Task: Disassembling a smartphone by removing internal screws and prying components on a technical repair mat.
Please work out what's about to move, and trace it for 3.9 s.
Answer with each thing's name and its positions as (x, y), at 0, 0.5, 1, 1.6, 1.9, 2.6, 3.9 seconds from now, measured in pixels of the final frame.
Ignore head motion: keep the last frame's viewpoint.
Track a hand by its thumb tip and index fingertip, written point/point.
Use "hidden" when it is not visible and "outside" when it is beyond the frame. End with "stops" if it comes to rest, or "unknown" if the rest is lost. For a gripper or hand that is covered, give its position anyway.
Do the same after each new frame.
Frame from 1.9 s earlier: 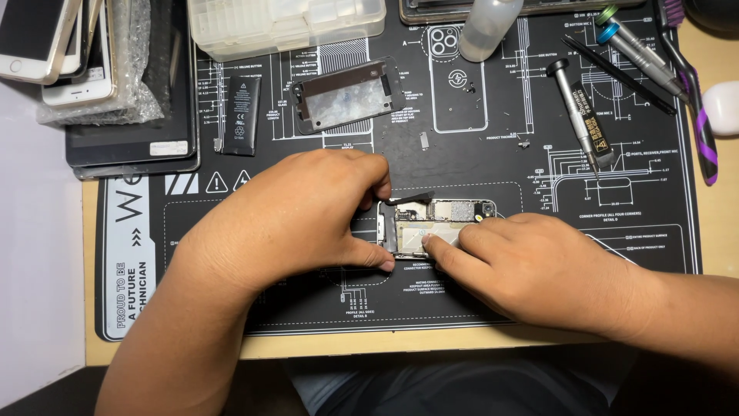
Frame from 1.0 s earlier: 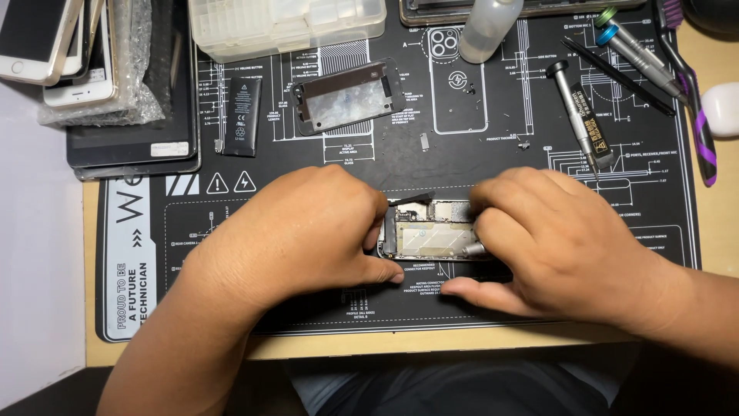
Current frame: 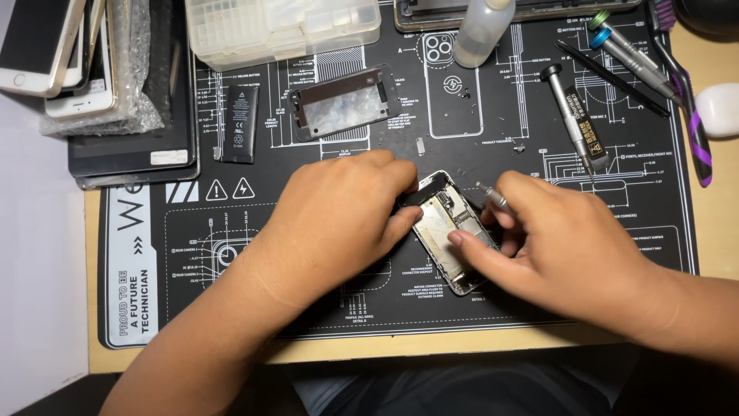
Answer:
silver screwdriver with red cap: (499, 200) (502, 180) (497, 178) (495, 177) (515, 174) (601, 205) (585, 187)
small black speaker module: (424, 192) (424, 193) (425, 192) (420, 181) (446, 158) (470, 194) hidden
left hand: (418, 213)/(393, 198) (419, 219)/(392, 204) (417, 207)/(390, 200) (403, 192)/(390, 180) (413, 155)/(426, 167) (431, 183)/(442, 189) (330, 149)/(319, 169)
right hand: (463, 241)/(511, 231) (467, 208)/(468, 180) (470, 191)/(482, 196) (463, 195)/(475, 191) (465, 193)/(476, 179) (497, 203)/(571, 224) (510, 189)/(561, 214)

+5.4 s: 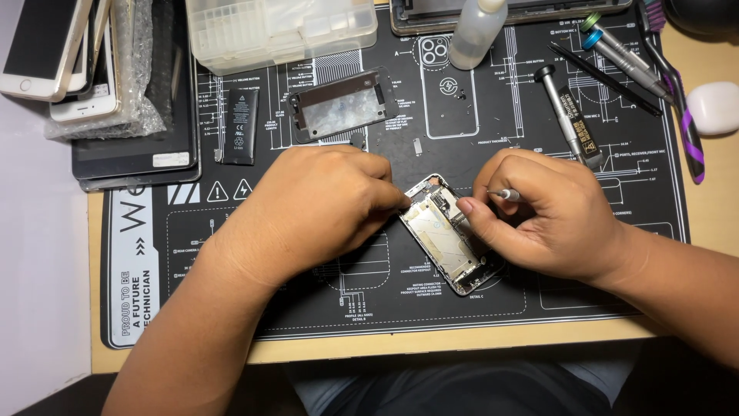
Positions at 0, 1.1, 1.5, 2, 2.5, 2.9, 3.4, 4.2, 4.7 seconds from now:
opened smartphone chassis: (448, 235) (447, 232) (452, 230) (443, 228) (463, 229) (467, 227) (463, 225) (446, 213) (442, 203)
silver screwdriver with red cap: (510, 195) (468, 210) (478, 202) (518, 190) (535, 158) (533, 154) (532, 152) (535, 164) (530, 175)
left hand: (385, 214)/(403, 210) (399, 206)/(378, 206) (407, 209)/(405, 199) (405, 186)/(418, 171) (413, 165)/(433, 153) (413, 160)/(430, 150) (412, 157)/(425, 148) (411, 158)/(427, 141) (419, 167)/(437, 140)
right hand: (462, 202)/(489, 212) (437, 289)/(491, 220) (439, 282)/(481, 211) (465, 233)/(508, 206) (488, 221)/(525, 183) (494, 215)/(527, 178) (490, 214)/(525, 177) (475, 217)/(526, 184) (465, 224)/(519, 197)

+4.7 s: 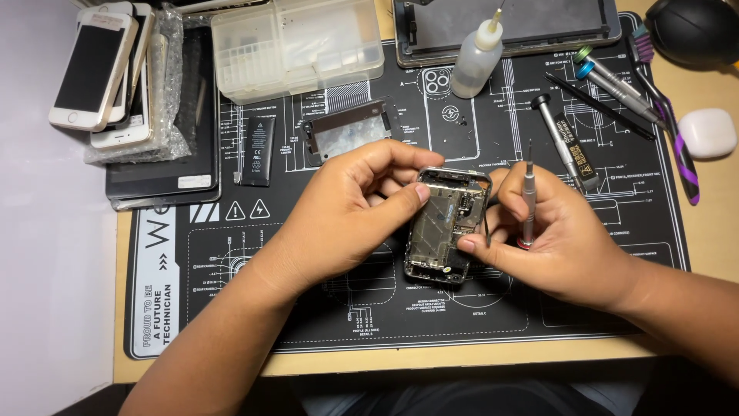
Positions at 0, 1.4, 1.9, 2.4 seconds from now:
opened smartphone chassis: (446, 225) (432, 254) (438, 262) (436, 263)
silver screwdriver with red cap: (529, 199) (540, 181) (523, 196) (487, 183)
left hand: (424, 192)/(440, 166) (429, 232)/(436, 191) (417, 227)/(426, 208) (412, 231)/(417, 206)
right hand: (469, 244)/(519, 219) (489, 245)/(534, 177) (494, 208)/(515, 158) (471, 204)/(507, 157)

